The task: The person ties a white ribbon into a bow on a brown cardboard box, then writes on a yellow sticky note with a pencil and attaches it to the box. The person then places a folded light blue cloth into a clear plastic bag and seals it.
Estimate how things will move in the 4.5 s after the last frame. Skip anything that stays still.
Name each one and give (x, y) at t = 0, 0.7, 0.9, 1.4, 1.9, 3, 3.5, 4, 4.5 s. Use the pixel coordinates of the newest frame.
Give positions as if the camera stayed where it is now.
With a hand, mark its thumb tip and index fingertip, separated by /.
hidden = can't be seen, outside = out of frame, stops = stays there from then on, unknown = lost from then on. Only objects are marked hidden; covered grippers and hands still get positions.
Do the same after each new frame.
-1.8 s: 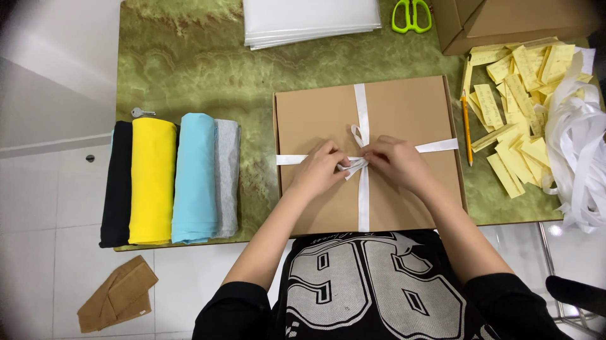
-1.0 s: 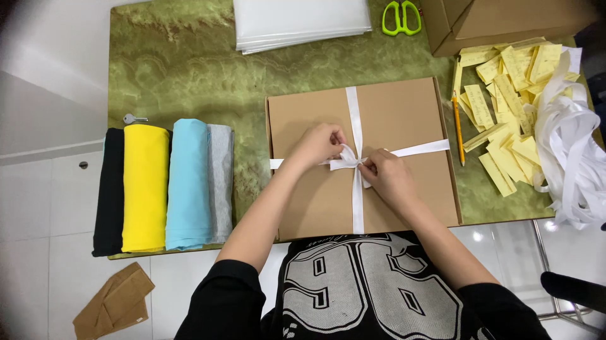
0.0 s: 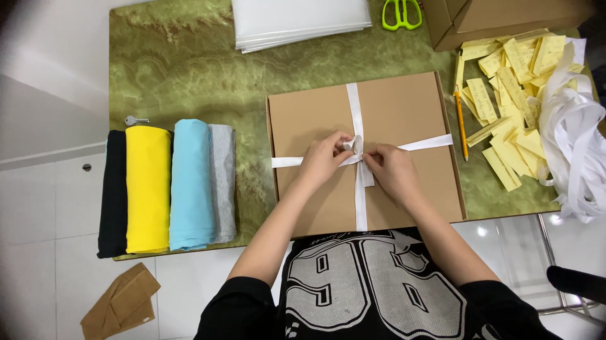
brown cardboard box: (363, 154) (363, 154) (363, 154) (363, 154) (363, 154) (355, 147) (341, 108) (346, 107) (346, 107)
white ribbon: (359, 155) (361, 154) (361, 154) (360, 159) (360, 158) (342, 107) stops
left hand: (350, 155)/(350, 140) (356, 150)/(354, 132) (352, 159)/(353, 144) (353, 174)/(348, 176) (350, 172)/(346, 168) (343, 167)/(341, 159) (404, 146)/(407, 141) (483, 159)/(485, 154) (503, 145)/(488, 137)
right hand: (365, 158)/(367, 158) (358, 156)/(363, 157) (360, 154)/(364, 157) (362, 152)/(365, 157) (372, 169)/(374, 161) (398, 220)/(400, 178) (394, 178)/(397, 149) (516, 184)/(523, 172) (516, 182)/(520, 176)

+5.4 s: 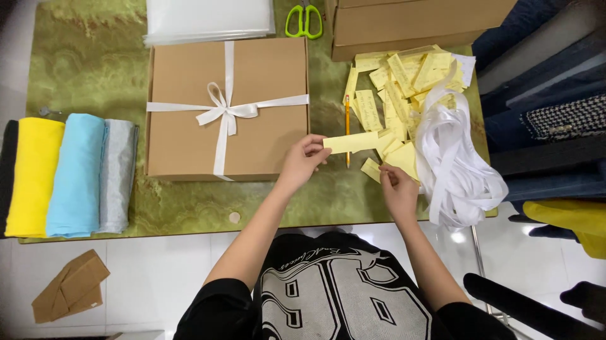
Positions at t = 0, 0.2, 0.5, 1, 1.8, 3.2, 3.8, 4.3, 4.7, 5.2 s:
yellow sticky note: (350, 143) (324, 146) (283, 147) (283, 144) (277, 138) (254, 135) (257, 135) (255, 129) (249, 127) (247, 128)
orange pencil: (347, 127) (347, 127) (347, 127) (345, 129) (355, 128) (312, 111) (317, 110) (317, 110) (313, 120) (313, 121)
left hand: (330, 152)/(327, 141) (305, 153)/(304, 140) (274, 148)/(273, 143) (267, 145)/(273, 143) (264, 144)/(266, 138) (242, 142)/(222, 118) (247, 144)/(221, 116) (249, 143)/(218, 114) (237, 141)/(209, 112) (235, 142)/(210, 113)
right hand: (384, 173)/(381, 170) (360, 147)/(350, 144) (297, 146)/(300, 144) (334, 146)/(337, 147) (344, 143)/(345, 149) (254, 116)/(252, 114) (257, 117)/(260, 116) (257, 117)/(261, 116) (251, 124)/(254, 121) (251, 125)/(252, 122)

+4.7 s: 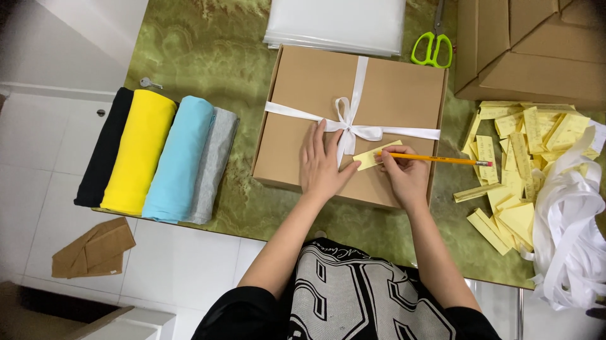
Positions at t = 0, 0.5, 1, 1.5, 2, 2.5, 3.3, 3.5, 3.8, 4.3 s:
orange pencil: (434, 159) (433, 160) (422, 164) (434, 166) (446, 165) (421, 164) (412, 159) (410, 159) (417, 156) (408, 156)
left hand: (359, 166)/(339, 131) (357, 167)/(341, 132) (357, 166)/(347, 135) (356, 164)/(360, 155) (356, 166)/(355, 156) (358, 167)/(351, 155) stops
right hand: (382, 153)/(384, 150) (380, 153)/(381, 151) (372, 155)/(373, 151) (384, 150)/(384, 148) (412, 142)/(412, 139) (371, 158)/(372, 153) (366, 163)/(363, 158) (365, 163)/(363, 158) (368, 158)/(367, 155) (364, 163)/(362, 160)

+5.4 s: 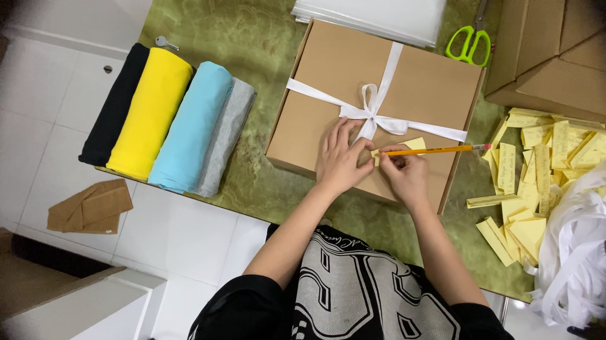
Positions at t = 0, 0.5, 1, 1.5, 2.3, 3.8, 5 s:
orange pencil: (434, 150) (433, 151) (430, 152) (454, 153) (448, 146) (436, 151) (439, 150)
right hand: (381, 155)/(380, 150) (382, 154)/(381, 151) (381, 156)/(380, 152) (401, 152)/(400, 147) (403, 149)/(400, 144) (384, 154)/(383, 152) (386, 154)/(385, 151)

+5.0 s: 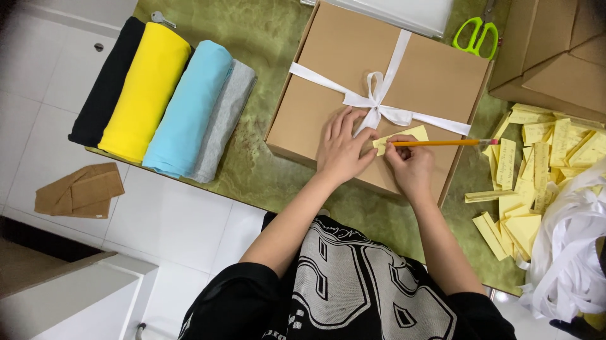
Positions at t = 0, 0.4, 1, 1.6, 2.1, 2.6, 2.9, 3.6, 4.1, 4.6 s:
orange pencil: (442, 143) (444, 146) (448, 145) (448, 147) (455, 142) (458, 143) (459, 141) (461, 144) stops
right hand: (389, 146)/(388, 142) (393, 144)/(391, 141) (395, 142)/(395, 138) (398, 143)/(398, 138) (401, 143)/(400, 140) (403, 142)/(402, 139) (404, 142)/(403, 139) stops

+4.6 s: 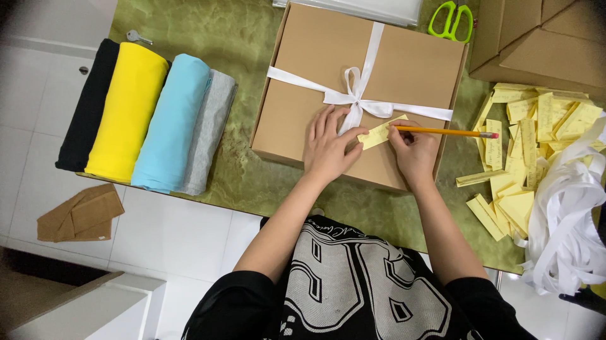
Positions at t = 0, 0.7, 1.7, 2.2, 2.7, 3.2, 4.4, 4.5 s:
orange pencil: (444, 131) (451, 128) (455, 126) (455, 126) (461, 125) (459, 128) (467, 124) (465, 130)
right hand: (392, 130)/(390, 127) (398, 128)/(397, 124) (402, 126)/(400, 123) (404, 125)/(402, 121) (409, 125)/(407, 121) (408, 126)/(406, 122) (416, 125)/(414, 120) (412, 124)/(410, 119)

